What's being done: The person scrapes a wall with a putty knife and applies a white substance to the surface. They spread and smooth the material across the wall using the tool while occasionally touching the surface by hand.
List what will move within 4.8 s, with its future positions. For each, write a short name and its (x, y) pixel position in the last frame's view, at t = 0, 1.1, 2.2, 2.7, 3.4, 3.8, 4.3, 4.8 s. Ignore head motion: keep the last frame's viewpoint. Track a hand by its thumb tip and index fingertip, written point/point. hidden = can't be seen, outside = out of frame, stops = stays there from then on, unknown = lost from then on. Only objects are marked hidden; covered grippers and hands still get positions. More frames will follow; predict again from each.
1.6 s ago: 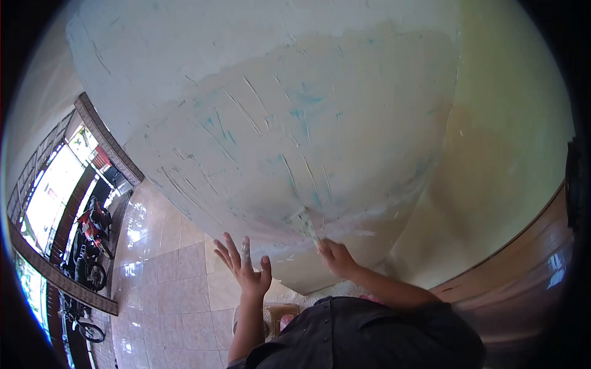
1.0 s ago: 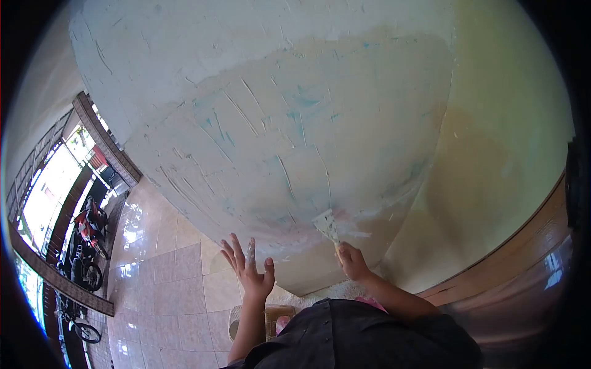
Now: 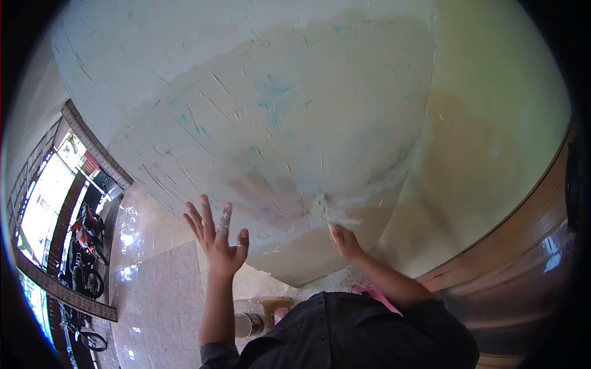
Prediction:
putty knife with yellow handle: (326, 215) (403, 142) (406, 133) (410, 137) (399, 181) (400, 167) (402, 166) (404, 175)
left hand: (242, 227)/(229, 203) outside outside outside outside outside outside unknown
right hand: (333, 229)/(332, 239) (401, 159)/(405, 152) (408, 150)/(411, 140) (416, 156)/(419, 147) (401, 193)/(402, 188) (405, 178)/(403, 173) (407, 178)/(404, 175) (408, 187)/(406, 182)

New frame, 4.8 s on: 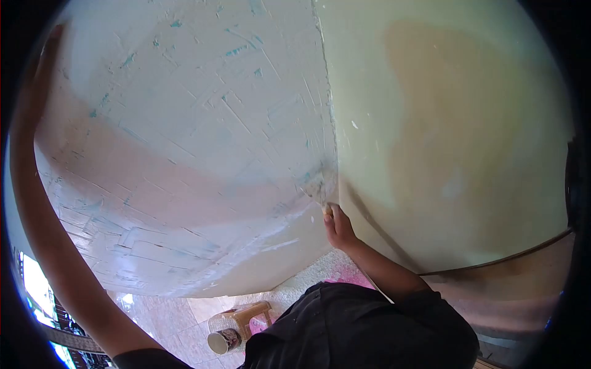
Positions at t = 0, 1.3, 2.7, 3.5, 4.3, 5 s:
putty knife with yellow handle: (321, 199) (324, 197) (312, 169) (337, 203) (310, 175) (313, 191)
right hand: (327, 216)/(327, 206) (325, 210)/(327, 204) (312, 186)/(319, 177) (338, 219)/(344, 213) (315, 198)/(322, 187) (311, 205)/(319, 199)

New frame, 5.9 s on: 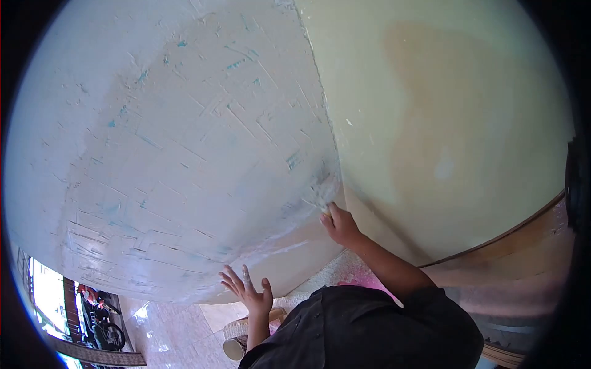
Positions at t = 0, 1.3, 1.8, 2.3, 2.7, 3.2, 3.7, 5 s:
putty knife with yellow handle: (322, 203) (340, 214) (340, 210) (335, 205) (294, 82) (350, 204) (307, 163) (310, 139)
right hand: (320, 217)/(328, 212) (340, 226)/(346, 224) (339, 221)/(346, 219) (341, 214)/(340, 210) (304, 116)/(317, 98) (348, 219)/(353, 211) (313, 179)/(321, 168) (313, 162)/(321, 155)

